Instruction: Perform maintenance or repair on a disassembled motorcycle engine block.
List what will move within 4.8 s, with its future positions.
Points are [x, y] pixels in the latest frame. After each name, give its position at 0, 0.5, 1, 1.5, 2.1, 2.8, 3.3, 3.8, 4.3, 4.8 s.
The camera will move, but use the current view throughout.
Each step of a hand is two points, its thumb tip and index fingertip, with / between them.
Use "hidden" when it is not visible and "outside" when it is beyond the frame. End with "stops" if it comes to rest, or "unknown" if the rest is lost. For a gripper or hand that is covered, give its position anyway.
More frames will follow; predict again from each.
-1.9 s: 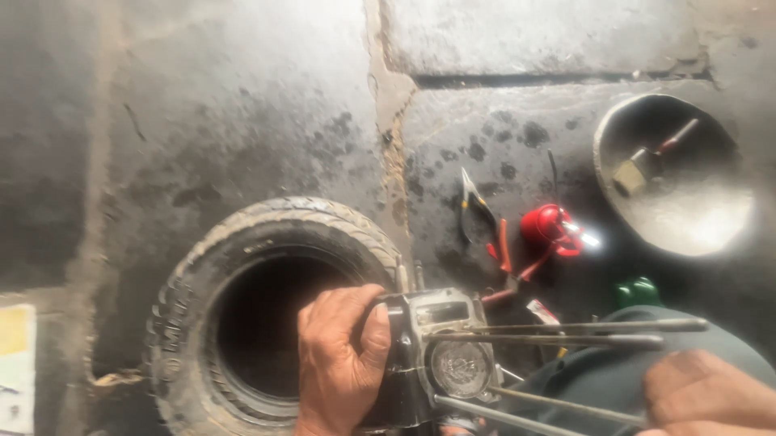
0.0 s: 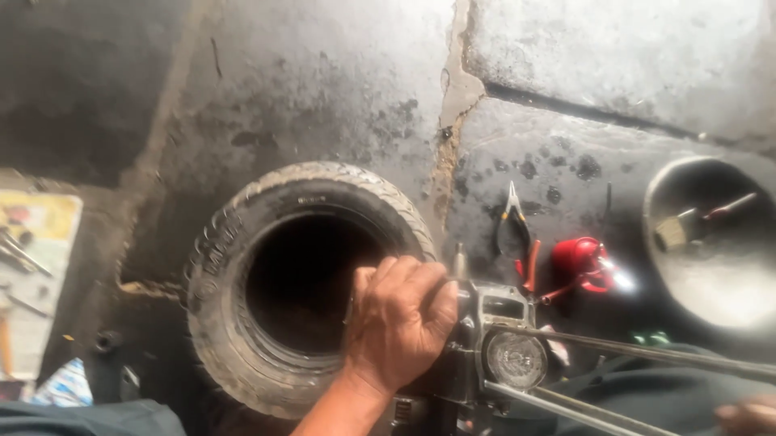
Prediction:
motorcycle engine block with long studs: [455, 349] [437, 341] [434, 345] [436, 348] [443, 358] [433, 383] outside outside [488, 372] outside
left hand: [457, 285]/[444, 280] [468, 296]/[456, 267] [511, 329]/[505, 297] outside outside outside outside/[599, 272] [443, 395]/[430, 333] outside/[452, 331] outside/[457, 250]

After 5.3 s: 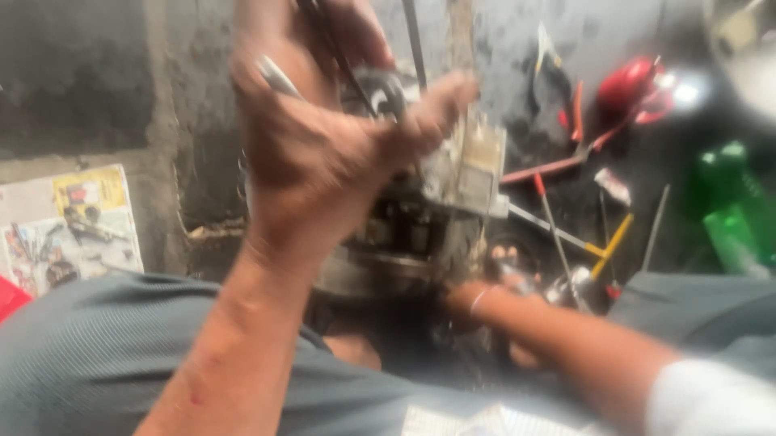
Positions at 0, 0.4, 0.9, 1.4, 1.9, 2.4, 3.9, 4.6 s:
motorcycle engine block with long studs: [406, 176] [454, 167] [437, 177] [433, 189] [428, 175] [419, 186] [402, 198] [442, 181]
dark greasy rag: [446, 309] [512, 285] [684, 279] outside outside outside [702, 299] outside
left hand: [461, 99]/[368, 46] [593, 63]/outside outside [671, 201]/outside [633, 197]/[677, 64] [611, 194]/[674, 110] [643, 249]/[644, 246] [752, 155]/[716, 20]
right hand: [460, 323]/[460, 317] [544, 309]/[530, 284] outside outside outside outside [727, 301]/[703, 262] outside

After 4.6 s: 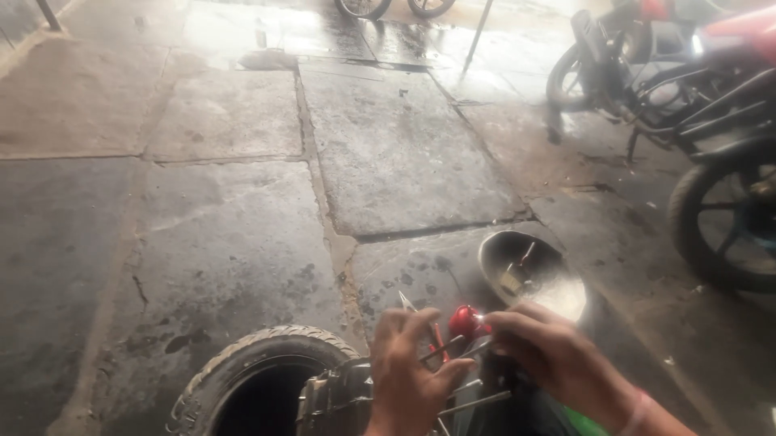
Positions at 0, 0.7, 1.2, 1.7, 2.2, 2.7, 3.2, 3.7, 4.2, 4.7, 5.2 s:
motorcycle engine block with long studs: [352, 400] [338, 417] [325, 426] outside outside outside [349, 433] outside [345, 429] [353, 426] [351, 425]
dark greasy rag: [507, 367] [481, 378] [488, 374] [463, 393] [457, 398] [449, 402] [516, 359] outside outside outside outside
left hand: [473, 355]/[433, 311] [471, 368]/[481, 352] [457, 371]/[441, 357] [439, 366]/[430, 360] [434, 367]/[440, 366] [438, 376]/[444, 368] outside/[343, 363] outside/[356, 366] outside/[354, 358] outside/[358, 354] outside/[357, 350]
right hand: [501, 349]/[486, 327] [486, 381]/[478, 369] [501, 357]/[485, 348] [454, 374]/[447, 354] [456, 382]/[450, 374] [459, 378]/[427, 364] [537, 356]/[537, 346] outside [491, 404]/[482, 399] outside outside

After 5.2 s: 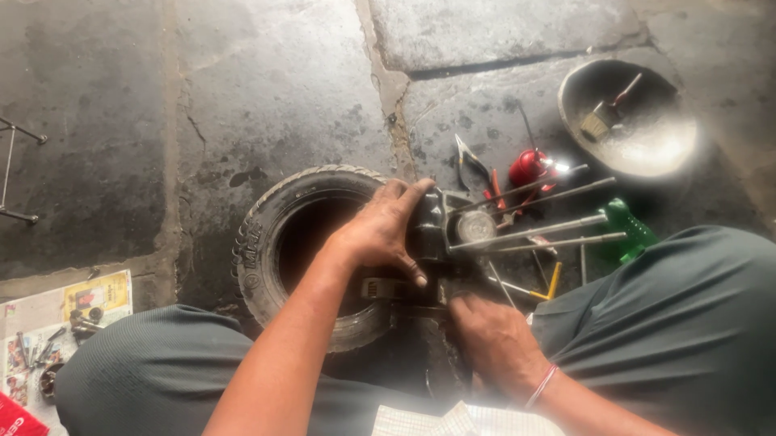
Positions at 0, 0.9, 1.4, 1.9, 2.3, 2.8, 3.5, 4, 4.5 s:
motorcycle engine block with long studs: [427, 242] [427, 246] [419, 257] [423, 257] [429, 258] [426, 257] [425, 268] [341, 241] [334, 238]
dark greasy rag: [455, 309] [452, 310] [453, 318] [462, 321] [469, 330] [519, 352] [532, 326] [436, 252] [423, 245]
left hand: [421, 289]/[435, 177] [423, 294]/[440, 182] [457, 194]/[439, 211] [370, 207]/[365, 219] [383, 211]/[401, 229] [379, 211]/[397, 227] [368, 218]/[385, 231] [288, 209]/[295, 220] [284, 217]/[296, 229]
right hand: [470, 337]/[463, 318] [460, 334]/[452, 312] [461, 354]/[452, 317] [473, 350]/[459, 315] [470, 366]/[470, 333] [523, 319]/[545, 303] [571, 276]/[569, 288] [450, 212]/[447, 230] [430, 205]/[427, 221]

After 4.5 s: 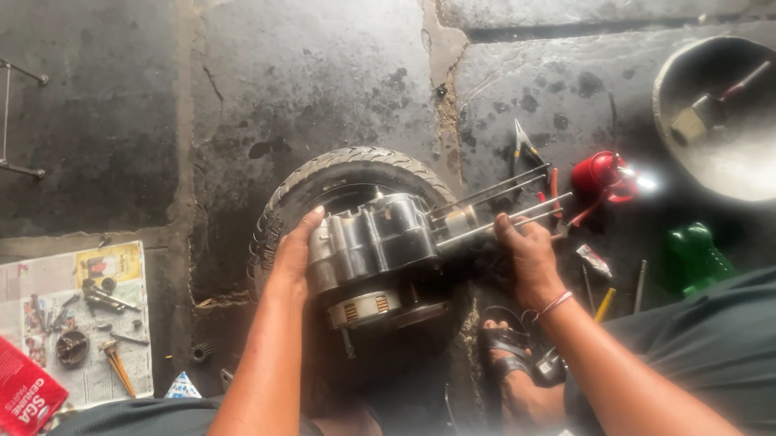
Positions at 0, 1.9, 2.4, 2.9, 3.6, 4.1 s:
motorcycle engine block with long studs: [378, 248] [392, 262] [392, 262] [392, 262] [387, 286] [373, 287]
dark greasy rag: [487, 264] hidden outside [642, 351] [451, 271] [440, 275]
left hand: [320, 211]/[333, 221] [345, 208]/[236, 140] outside/[662, 201] [600, 237]/[608, 250] [405, 266]/[371, 234] [419, 280]/[392, 240]

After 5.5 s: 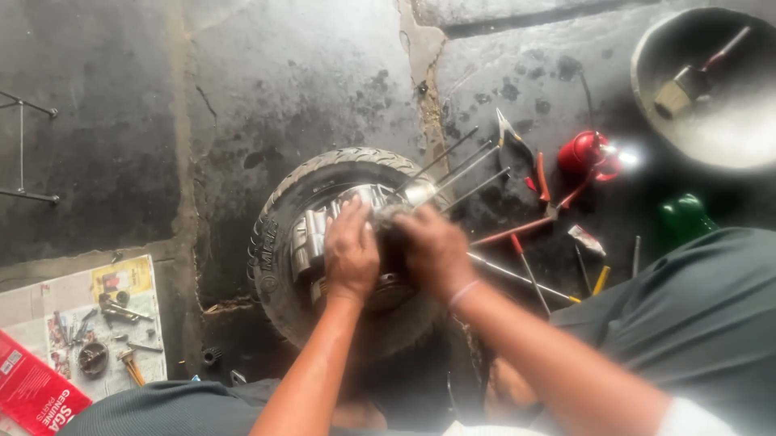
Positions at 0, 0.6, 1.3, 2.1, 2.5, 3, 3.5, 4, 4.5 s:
motorcycle engine block with long studs: [361, 240] [353, 230] [367, 231] [359, 230] [359, 230] [347, 222] [348, 217] stops
dark greasy rag: [394, 228] [425, 261] [379, 199] [383, 215] [256, 212] hidden hidden hidden hidden
left hand: [365, 220]/[367, 199] [360, 223]/[360, 204] [382, 210]/[375, 199] [380, 185]/[385, 181] [266, 173]/[270, 169] [315, 204]/[315, 214] [308, 211]/[312, 221] stops
right hand: [414, 234]/[395, 214] [442, 262]/[438, 252] [463, 217]/[454, 201] [452, 218]/[446, 204] [456, 232]/[450, 216] [409, 169]/[389, 169] [386, 187]/[392, 190] [381, 188]/[384, 188] [376, 187]/[381, 192]

